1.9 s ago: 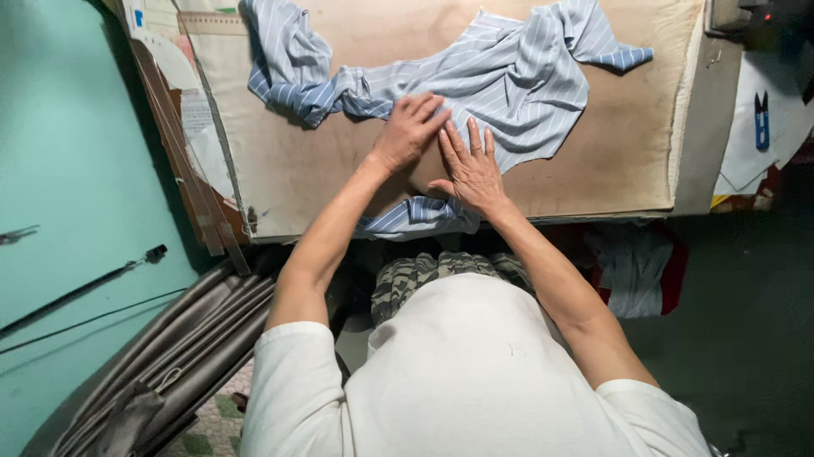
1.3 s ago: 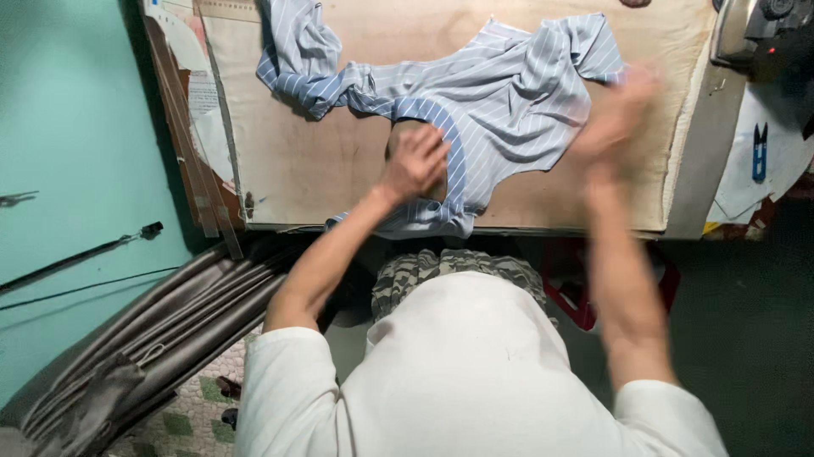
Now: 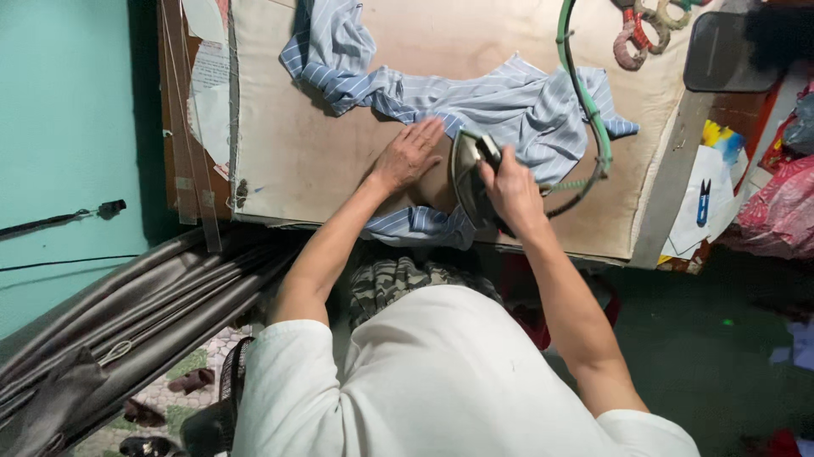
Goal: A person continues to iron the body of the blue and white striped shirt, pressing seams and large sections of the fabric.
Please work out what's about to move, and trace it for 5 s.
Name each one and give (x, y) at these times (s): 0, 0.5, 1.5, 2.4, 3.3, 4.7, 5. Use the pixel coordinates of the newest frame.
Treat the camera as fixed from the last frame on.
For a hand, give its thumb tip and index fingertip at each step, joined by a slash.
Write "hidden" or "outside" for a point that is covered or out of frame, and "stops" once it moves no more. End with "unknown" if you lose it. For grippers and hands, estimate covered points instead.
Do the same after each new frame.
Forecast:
blue and white striped shirt: (481, 112) (467, 101) (485, 102) (491, 125) (480, 127) stops
steam iron with green hose: (481, 180) (466, 160) (479, 172) (570, 179) (723, 78) stops
left hand: (455, 160)/(458, 124) (434, 139)/(443, 114) (452, 143)/(459, 116) (438, 180)/(434, 172) (459, 243)/(461, 235) (458, 185)/(455, 150) (458, 199)/(440, 157)
right hand: (483, 171)/(501, 170) (468, 160)/(485, 145) (488, 168)/(506, 160) (563, 171)/(579, 171) (526, 194)/(507, 175) (455, 195)/(465, 151) (449, 210)/(454, 162)

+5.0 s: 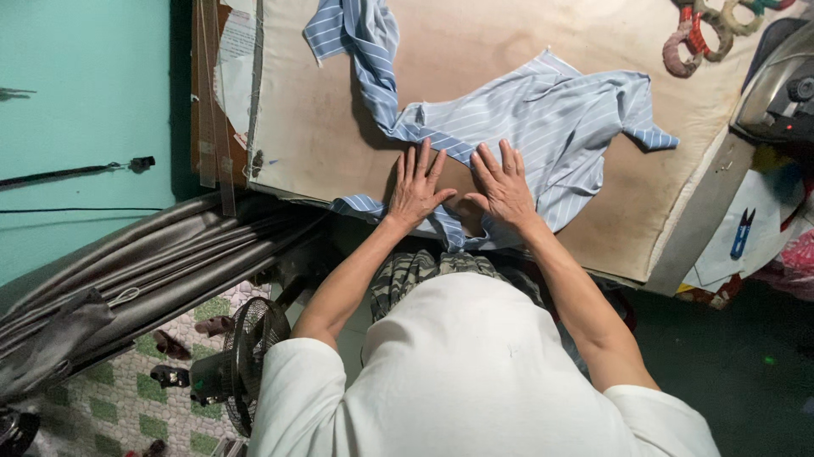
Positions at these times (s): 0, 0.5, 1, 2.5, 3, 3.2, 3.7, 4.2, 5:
blue and white striped shirt: (496, 122) (494, 121) (493, 121) (509, 134) (511, 140) (502, 129) (479, 119) (478, 127) (498, 137)
steam iron with green hose: (781, 91) (781, 91) (781, 91) (783, 90) (653, 182) (520, 204) (486, 170) (505, 185) (783, 107)
left hand: (465, 194)/(450, 149) (425, 138)/(427, 131) (416, 148)/(424, 147) (490, 208)/(502, 172) (471, 185)/(473, 152) (479, 200)/(483, 159) (448, 175)/(431, 139) (408, 161)/(405, 143) (490, 225)/(490, 208)
right hand: (455, 205)/(467, 155) (456, 204)/(467, 155) (456, 201)/(467, 153) outside/(812, 79) (670, 157)/(682, 161) (532, 207)/(545, 189) (478, 185)/(495, 165) (501, 195)/(519, 175) (807, 52)/outside

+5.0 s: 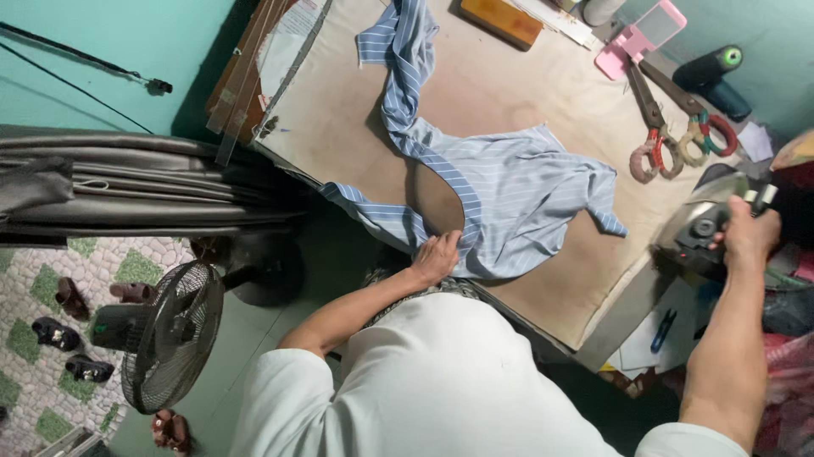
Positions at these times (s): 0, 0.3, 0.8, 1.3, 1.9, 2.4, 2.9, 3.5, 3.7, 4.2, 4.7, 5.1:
blue and white striped shirt: (490, 178) (480, 181) (461, 196) (345, 197) (412, 150) (413, 153) (396, 147) (444, 174) (450, 172) (440, 176) stops
left hand: (460, 252)/(465, 236) (474, 256)/(459, 244) (443, 265)/(431, 263) (196, 210)/(203, 203) (412, 50)/(423, 39) (378, 174)/(382, 175) (460, 175)/(475, 163) (473, 158)/(476, 154) (471, 157)/(474, 154) (468, 163)/(473, 157) (472, 155)/(472, 153) (468, 167)/(473, 157)
right hand: (731, 189)/(736, 204) (774, 181)/(761, 201) (428, 115)/(417, 102) (469, 143)/(469, 128) (563, 240)/(559, 234) (526, 191)/(541, 180) (476, 183)/(481, 170) (472, 183)/(476, 165) (474, 186)/(476, 158) (455, 175)/(461, 165) (456, 181)/(462, 158) (454, 183)/(460, 167)

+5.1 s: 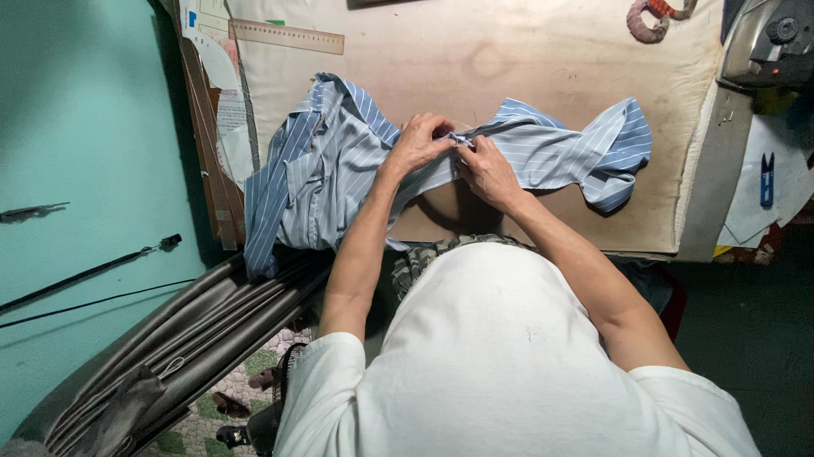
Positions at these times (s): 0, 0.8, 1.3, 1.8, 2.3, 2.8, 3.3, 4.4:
blue and white striped shirt: (436, 171) (438, 169) (437, 169) (442, 168) (449, 162) (451, 165) (460, 166) (441, 166)
left hand: (460, 145)/(460, 132) (461, 128)/(457, 127) (459, 122)/(455, 121) (459, 136)/(455, 135) (449, 155)/(447, 150) (449, 157)/(450, 140) (463, 148)/(461, 136) (461, 133)/(461, 130)
right hand: (456, 168)/(453, 150) (458, 171)/(445, 148) (458, 170)/(447, 152) (461, 163)/(453, 152) (480, 144)/(465, 117) (492, 141)/(483, 131) (466, 135)/(463, 124) (465, 174)/(468, 169)

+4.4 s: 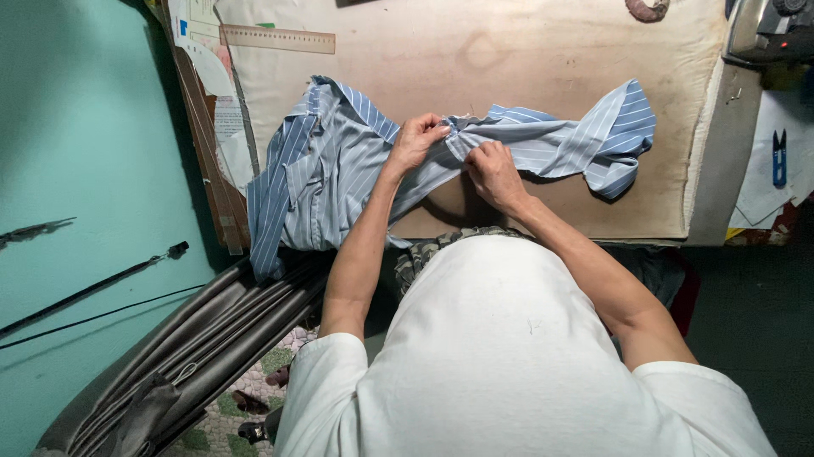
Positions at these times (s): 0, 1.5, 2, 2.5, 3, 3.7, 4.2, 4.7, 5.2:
blue and white striped shirt: (439, 163) (453, 168) (460, 167) (456, 169) (454, 171) (469, 150) stops
left hand: (457, 128)/(457, 125) (477, 150)/(472, 138) (483, 159)/(478, 144) (484, 164)/(482, 144) (484, 168)/(486, 137) (480, 176)/(485, 140) (477, 180)/(483, 143) (478, 178)/(484, 145) (481, 174)/(485, 145)
right hand: (464, 169)/(466, 165) (494, 166)/(499, 160) (494, 164)/(489, 168) (489, 165)/(488, 163) (490, 160)/(486, 163) (482, 169)/(482, 166) (485, 169)/(481, 170) (482, 164)/(480, 169) (487, 163)/(486, 166)

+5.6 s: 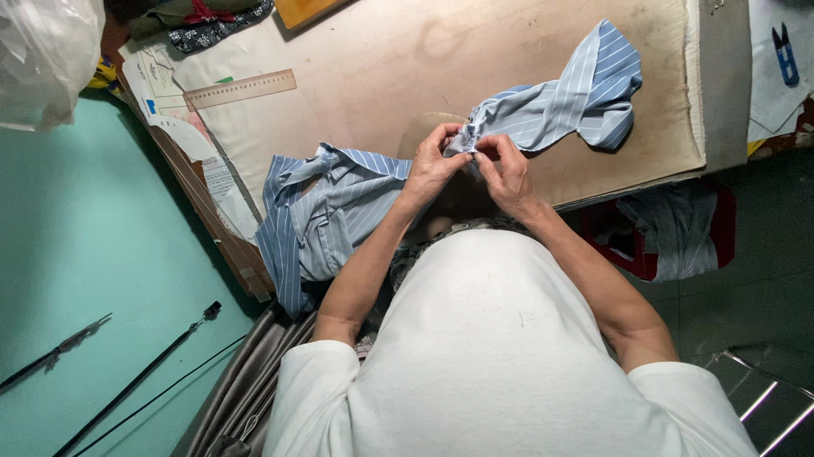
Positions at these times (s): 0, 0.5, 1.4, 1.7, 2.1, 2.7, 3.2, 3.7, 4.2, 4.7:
blue and white striped shirt: (458, 145) (459, 145) (463, 143) (471, 132) (454, 128) (459, 131) (460, 143) (459, 149) stops
blue thread snips: (785, 57) (785, 57) (785, 57) (785, 57) (731, 75) (653, 101) (474, 200) (466, 190) (466, 191) (469, 200)
left hand: (476, 162)/(470, 128) (480, 160)/(474, 130) (478, 158)/(473, 128) (482, 151)/(467, 120) (455, 141)/(437, 122) (463, 146)/(448, 129) (468, 161)/(452, 140) (465, 165)/(452, 143) stops
right hand: (477, 157)/(478, 150) (481, 152)/(478, 151) (481, 150)/(480, 149) (495, 135)/(498, 127) (807, 13)/outside (686, 64)/(667, 64) (468, 180)/(461, 183) stops

